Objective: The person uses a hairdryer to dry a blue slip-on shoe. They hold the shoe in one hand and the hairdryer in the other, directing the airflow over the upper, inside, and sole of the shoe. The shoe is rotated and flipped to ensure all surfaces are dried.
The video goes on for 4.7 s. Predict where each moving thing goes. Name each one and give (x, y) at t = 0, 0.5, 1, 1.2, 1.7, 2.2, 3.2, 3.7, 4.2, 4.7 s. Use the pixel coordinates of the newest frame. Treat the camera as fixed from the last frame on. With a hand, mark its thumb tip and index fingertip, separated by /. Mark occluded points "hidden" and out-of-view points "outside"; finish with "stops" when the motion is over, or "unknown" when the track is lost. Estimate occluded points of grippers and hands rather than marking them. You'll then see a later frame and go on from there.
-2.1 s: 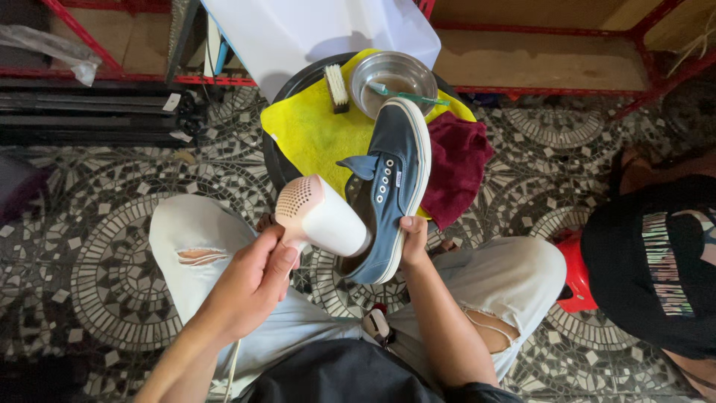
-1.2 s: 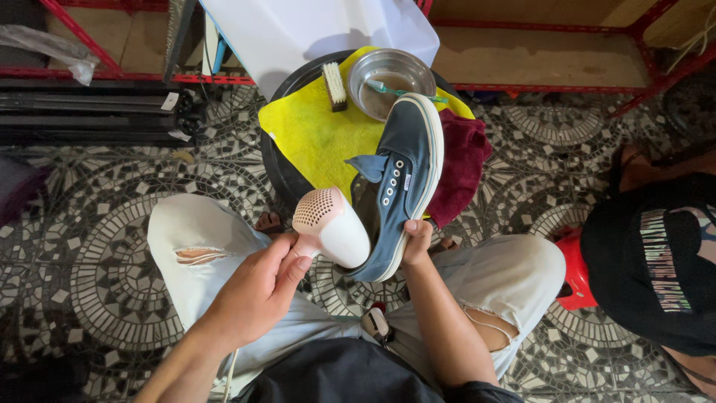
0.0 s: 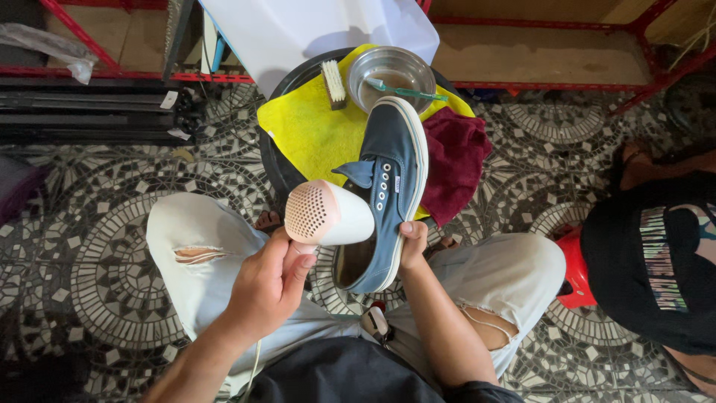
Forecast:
white and pink hairdryer: (327, 215) (324, 220) (327, 219) (334, 239) (324, 212) (323, 211) (338, 233) (369, 266) (371, 265) (366, 259)
blue canvas shoe: (387, 193) (388, 192) (388, 191) (389, 193) (388, 193) (385, 194) (373, 199) (372, 196) (368, 197) (364, 201)
left hand: (307, 258)/(302, 234) (297, 255)/(300, 230) (301, 256)/(304, 236) (303, 267)/(300, 266) (301, 251)/(301, 251) (301, 250)/(299, 255) (313, 264)/(306, 241) (334, 286)/(334, 253) (336, 283)/(335, 250) (330, 280)/(331, 243)
right hand: (403, 227)/(380, 202) (405, 227)/(381, 200) (405, 225)/(378, 196) (408, 225)/(378, 195) (406, 224)/(380, 200) (408, 221)/(381, 187) (398, 214)/(361, 192) (404, 213)/(365, 193) (402, 213)/(362, 195) (400, 214)/(359, 197)

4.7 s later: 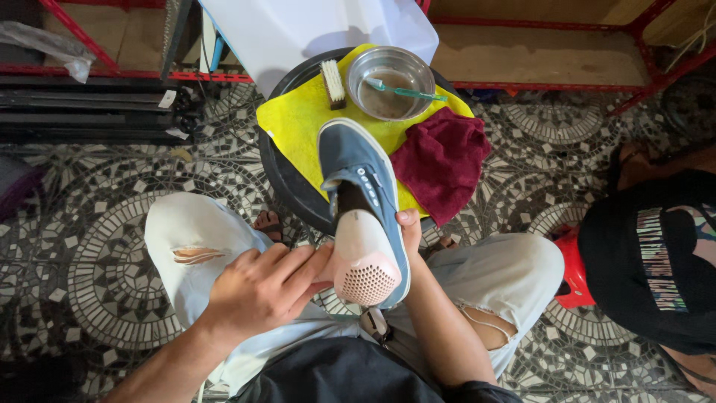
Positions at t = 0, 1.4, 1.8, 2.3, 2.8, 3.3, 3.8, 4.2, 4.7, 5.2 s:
white and pink hairdryer: (365, 260) (351, 230) (333, 219) (316, 215) (309, 208) (301, 198) stops
blue canvas shoe: (362, 201) (359, 205) (400, 192) (393, 194) (390, 199) (386, 202) (386, 231) (376, 246) (367, 241) (363, 239)
left hand: (328, 280)/(329, 243) (321, 258)/(320, 235) (312, 256)/(310, 254) (299, 252)/(294, 264) (293, 244)/(307, 249) (291, 235)/(302, 245) (284, 228)/(312, 242) (283, 228)/(294, 252) (284, 229)/(295, 241) (287, 231)/(291, 246)
right hand: (399, 214)/(357, 197) (391, 215)/(349, 203) (404, 225)/(389, 201) (384, 239)/(386, 200) (388, 238)/(381, 198) (375, 250)/(369, 221) (362, 268)/(352, 250) (377, 278)/(364, 258) (382, 250)/(366, 227) (390, 228)/(372, 202)

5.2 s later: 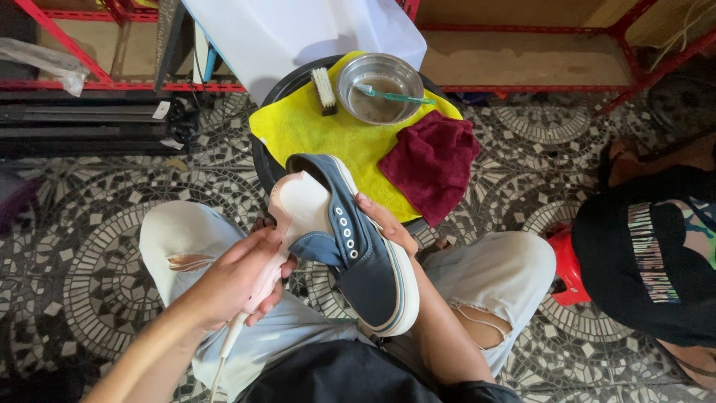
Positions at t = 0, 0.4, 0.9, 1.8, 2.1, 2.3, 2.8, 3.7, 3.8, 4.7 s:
white and pink hairdryer: (298, 208) (297, 212) (296, 210) (262, 184) (277, 220) (284, 237) (288, 225) (307, 204) (309, 203) (301, 206)
blue canvas shoe: (358, 243) (355, 245) (355, 245) (373, 212) (366, 200) (361, 193) (391, 188) (380, 188) stops
left hand: (282, 236)/(286, 252) (276, 235)/(290, 251) (279, 236)/(290, 252) (237, 222)/(259, 227) (253, 268)/(260, 263) (252, 284)/(258, 285) (267, 273)/(267, 262) (293, 248)/(292, 238) (295, 246)/(294, 241) (289, 250)/(275, 246)
right hand: (385, 232)/(366, 206) (377, 227)/(359, 209) (378, 227)/(365, 209) (368, 201)/(374, 175) (358, 220)/(386, 176) (349, 224)/(384, 179) (360, 222)/(409, 164) (451, 211)/(415, 171) (439, 192)/(404, 173) (459, 207)/(424, 176)

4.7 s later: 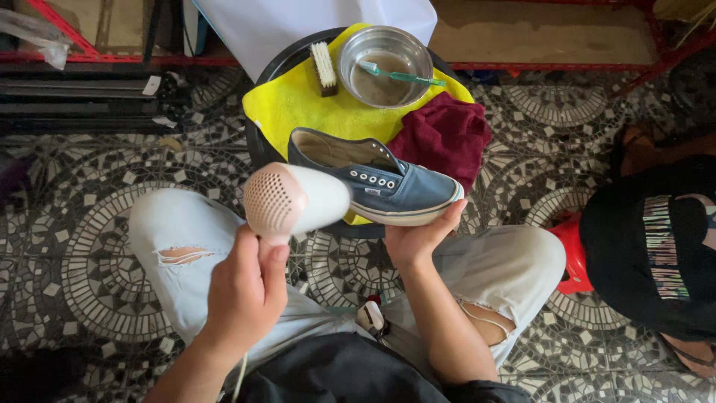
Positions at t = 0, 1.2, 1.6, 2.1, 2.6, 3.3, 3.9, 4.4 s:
white and pink hairdryer: (293, 201) (247, 195) (228, 187) (242, 206) (236, 204) (242, 200) (280, 221) (258, 196)
blue canvas shoe: (376, 180) (376, 183) (378, 183) (376, 186) (379, 185) (381, 183) (392, 182) (390, 188)
left hand: (280, 250)/(266, 244) (242, 244)/(223, 234) (224, 237)/(214, 227) (219, 254)/(233, 253) (217, 249)/(227, 254) (227, 247)/(235, 252) (255, 266)/(272, 267) (247, 240)/(254, 243)
right hand: (464, 203)/(428, 168) (472, 192)/(433, 159) (475, 190)/(430, 160) (476, 184)/(435, 159) (479, 180)/(430, 160) (480, 179)/(432, 157) (462, 231)/(448, 181) (436, 248)/(441, 191)

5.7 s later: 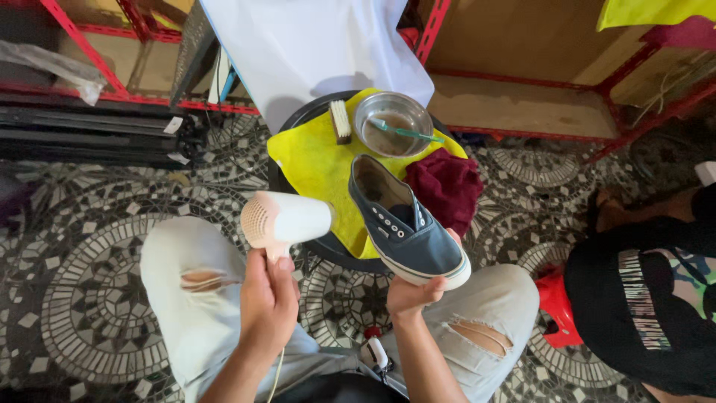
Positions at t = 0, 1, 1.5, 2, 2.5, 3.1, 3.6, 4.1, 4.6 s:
white and pink hairdryer: (283, 221) (323, 233) (300, 214) (286, 211) (283, 219) (296, 225) (280, 218) (282, 217) (288, 230)
left hand: (282, 261)/(285, 266) (301, 266)/(317, 263) (287, 249)/(283, 245) (280, 250)/(272, 239) (275, 258)/(278, 262) (278, 261)/(284, 266) (277, 259)/(262, 247) (274, 255)/(267, 241) (269, 266)/(278, 265)
right hand: (446, 281)/(451, 235) (448, 278)/(447, 235) (456, 272)/(446, 232) (456, 276)/(446, 235) (473, 270)/(445, 233) (480, 268)/(446, 229) (479, 271)/(449, 235) (489, 264)/(450, 231) (491, 257)/(440, 229)

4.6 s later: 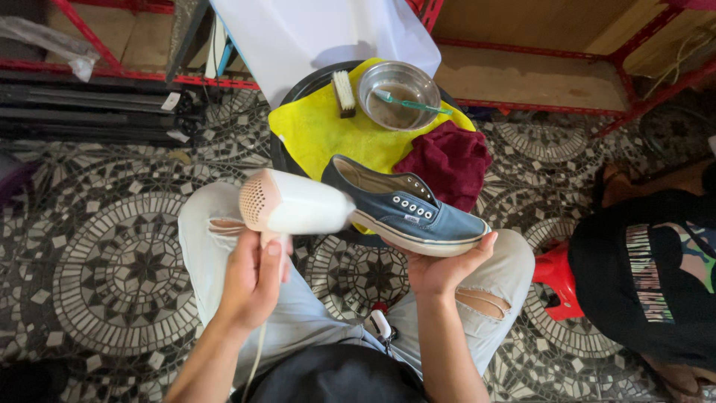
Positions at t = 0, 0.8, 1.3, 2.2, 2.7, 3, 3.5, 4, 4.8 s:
white and pink hairdryer: (292, 205) (279, 195) (289, 197) (290, 197) (302, 195) (299, 197) (296, 201) (284, 205) (300, 206)
blue canvas shoe: (404, 209) (402, 206) (401, 205) (398, 201) (387, 203) (382, 214) (369, 233) (364, 232) (388, 193)
left hand: (274, 241)/(282, 241) (271, 236)/(264, 227) (273, 233)/(282, 239) (274, 231)/(281, 237) (287, 230)/(293, 239) (284, 231)/(293, 241) (283, 235)/(291, 244) (270, 239)/(278, 249) (279, 237)/(292, 248)
right hand: (499, 230)/(447, 203) (485, 224)/(447, 191) (489, 222)/(441, 190) (474, 215)/(433, 191) (471, 210)/(419, 184) (437, 217)/(397, 211) (410, 244)/(363, 245) (395, 234)/(345, 243) (418, 227)/(372, 206)

